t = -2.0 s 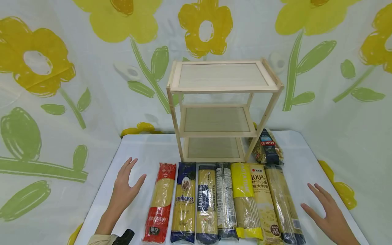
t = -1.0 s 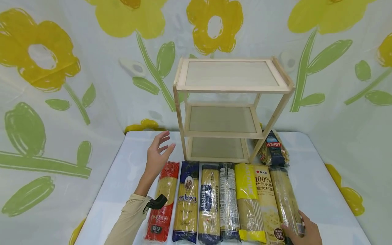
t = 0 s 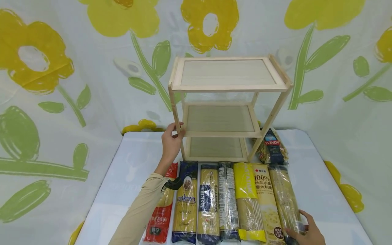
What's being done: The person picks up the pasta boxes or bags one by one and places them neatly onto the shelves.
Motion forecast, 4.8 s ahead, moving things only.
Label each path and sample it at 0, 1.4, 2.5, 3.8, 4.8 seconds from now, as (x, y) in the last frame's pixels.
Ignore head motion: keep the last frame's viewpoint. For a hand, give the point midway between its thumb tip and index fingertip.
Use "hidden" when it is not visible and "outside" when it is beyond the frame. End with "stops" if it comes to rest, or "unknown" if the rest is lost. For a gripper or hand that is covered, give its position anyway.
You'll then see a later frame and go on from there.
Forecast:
clear spaghetti bag with dark blue ends: (285, 199) (313, 186) (338, 131) (298, 69) (269, 72)
right hand: (293, 221) (322, 199) (356, 147) (315, 78) (285, 69)

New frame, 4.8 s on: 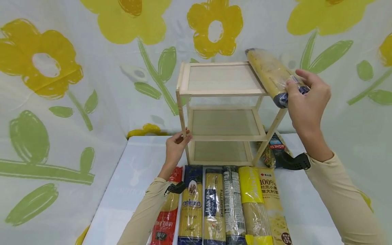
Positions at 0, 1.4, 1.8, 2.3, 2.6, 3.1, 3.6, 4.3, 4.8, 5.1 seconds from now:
right hand: (290, 73) (290, 90) (296, 108) (296, 140) (299, 160) (292, 181) (286, 197) (282, 221) (280, 228) (278, 230)

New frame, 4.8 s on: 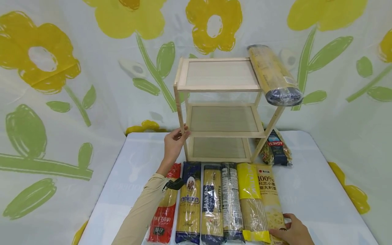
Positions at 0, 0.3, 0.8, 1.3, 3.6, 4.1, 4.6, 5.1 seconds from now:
cream pasta bag printed 100%: (270, 202) (270, 202) (271, 202) (277, 203) hidden hidden hidden (293, 59)
right hand: (277, 224) (276, 227) (278, 218) (287, 211) unknown

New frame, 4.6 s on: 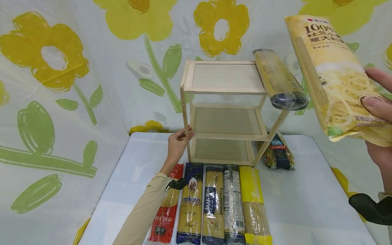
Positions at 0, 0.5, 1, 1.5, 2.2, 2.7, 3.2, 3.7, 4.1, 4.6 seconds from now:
cream pasta bag printed 100%: hidden (300, 64) (270, 62) (248, 69) (241, 75) (242, 77) stops

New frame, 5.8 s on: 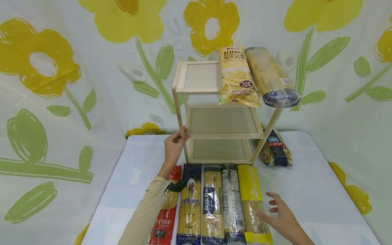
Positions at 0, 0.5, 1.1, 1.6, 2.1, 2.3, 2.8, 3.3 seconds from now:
bright yellow and clear spaghetti bag: (253, 203) (251, 201) (254, 200) (257, 189) (249, 177) (242, 174) (219, 172) (202, 139)
right hand: (260, 203) (250, 213) (256, 212) (261, 203) (259, 193) (255, 191) (244, 187) (234, 159)

